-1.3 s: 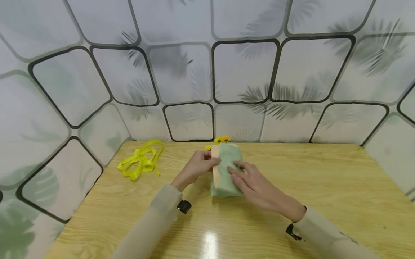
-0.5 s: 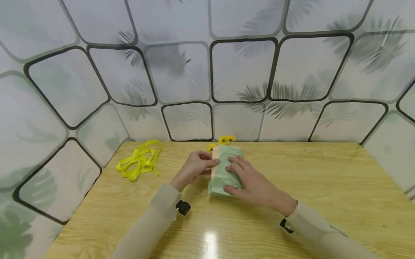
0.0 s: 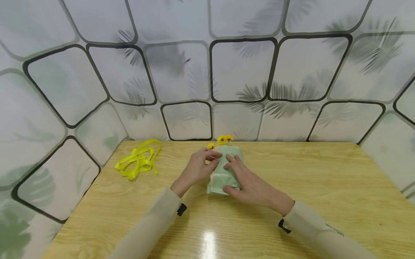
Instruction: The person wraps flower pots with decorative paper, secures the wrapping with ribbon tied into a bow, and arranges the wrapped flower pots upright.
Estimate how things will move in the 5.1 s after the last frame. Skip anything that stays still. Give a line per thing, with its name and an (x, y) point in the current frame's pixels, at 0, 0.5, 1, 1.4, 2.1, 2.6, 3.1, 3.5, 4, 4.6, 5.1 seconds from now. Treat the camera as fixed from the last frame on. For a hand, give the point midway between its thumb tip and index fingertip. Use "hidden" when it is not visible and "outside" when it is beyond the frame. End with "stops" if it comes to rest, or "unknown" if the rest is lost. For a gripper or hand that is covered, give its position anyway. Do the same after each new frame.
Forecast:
left hand: (220, 159) (221, 165) (219, 173) (222, 174) (225, 175) (224, 179) (223, 179) (222, 179) (222, 179) (220, 167) (219, 172)
right hand: (224, 177) (223, 179) (229, 173) (232, 175) (231, 176) (231, 174) (231, 176) (229, 177) (230, 177) (230, 177) (232, 167)

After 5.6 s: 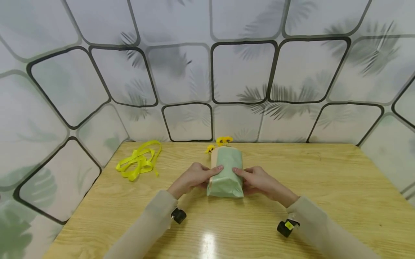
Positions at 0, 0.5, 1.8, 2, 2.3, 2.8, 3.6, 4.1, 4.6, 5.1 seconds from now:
yellow flowers wrapped in green paper: (226, 170) (225, 169) (232, 174) (232, 175) (231, 178) stops
yellow ribbon: (139, 160) (139, 160) (139, 160) (139, 160) (139, 160) (135, 156) (138, 157) (145, 159) (152, 166) (151, 168)
left hand: (220, 173) (219, 173) (226, 178) (226, 179) (225, 182) (158, 165) (171, 163) (207, 133) (235, 132) (221, 174)
right hand: (236, 172) (234, 172) (236, 170) (233, 176) (232, 181) stops

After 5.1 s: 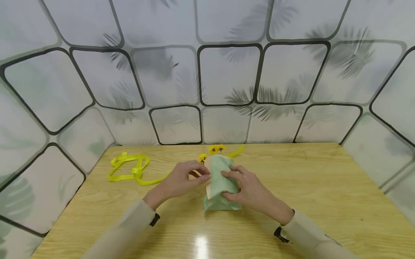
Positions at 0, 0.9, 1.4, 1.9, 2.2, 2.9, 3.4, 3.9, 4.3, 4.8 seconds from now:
yellow ribbon: (138, 171) (138, 171) (138, 171) (138, 171) (138, 171) (139, 172) (170, 168) (185, 165) (191, 161) (189, 162)
left hand: (210, 176) (220, 191) (222, 193) (226, 190) (225, 191) (224, 193) (224, 193) (224, 192) (224, 192) (224, 185)
right hand: (222, 183) (227, 185) (230, 185) (237, 168) (239, 155) (239, 153) (263, 151) (292, 157) (307, 160) unknown

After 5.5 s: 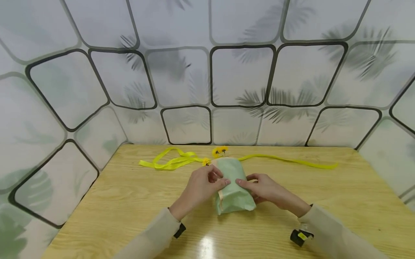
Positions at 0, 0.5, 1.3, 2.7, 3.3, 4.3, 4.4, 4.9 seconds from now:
yellow flowers wrapped in green paper: (231, 183) (230, 181) (229, 174) (227, 165) (233, 181) stops
left hand: (225, 180) (223, 188) (221, 178) (221, 172) (227, 188) (227, 185) stops
right hand: (242, 179) (241, 181) (239, 173) (233, 168) (241, 183) (235, 190) stops

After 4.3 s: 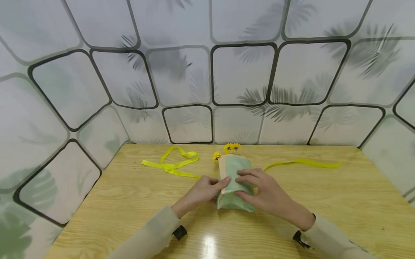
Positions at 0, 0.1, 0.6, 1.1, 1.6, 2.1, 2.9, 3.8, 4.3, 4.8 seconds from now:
yellow ribbon: (189, 175) (189, 175) (189, 175) (189, 175) (188, 175) (187, 175) (196, 176) (204, 169) stops
left hand: (229, 184) (228, 184) (227, 183) (181, 162) (175, 152) (168, 136) (220, 145) (226, 198) (230, 194) (232, 193)

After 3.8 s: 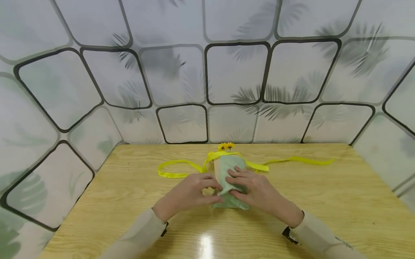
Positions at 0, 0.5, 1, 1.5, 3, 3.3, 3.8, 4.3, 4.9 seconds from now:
yellow ribbon: (199, 168) (199, 168) (199, 168) (199, 168) (231, 159) (241, 158) (248, 164) (258, 163) (263, 165)
left hand: (222, 197) (225, 193) (227, 192) (232, 190) stops
right hand: (228, 186) (236, 188) (238, 185) (240, 153) (263, 165) (276, 168) (294, 171) (310, 172) (328, 168)

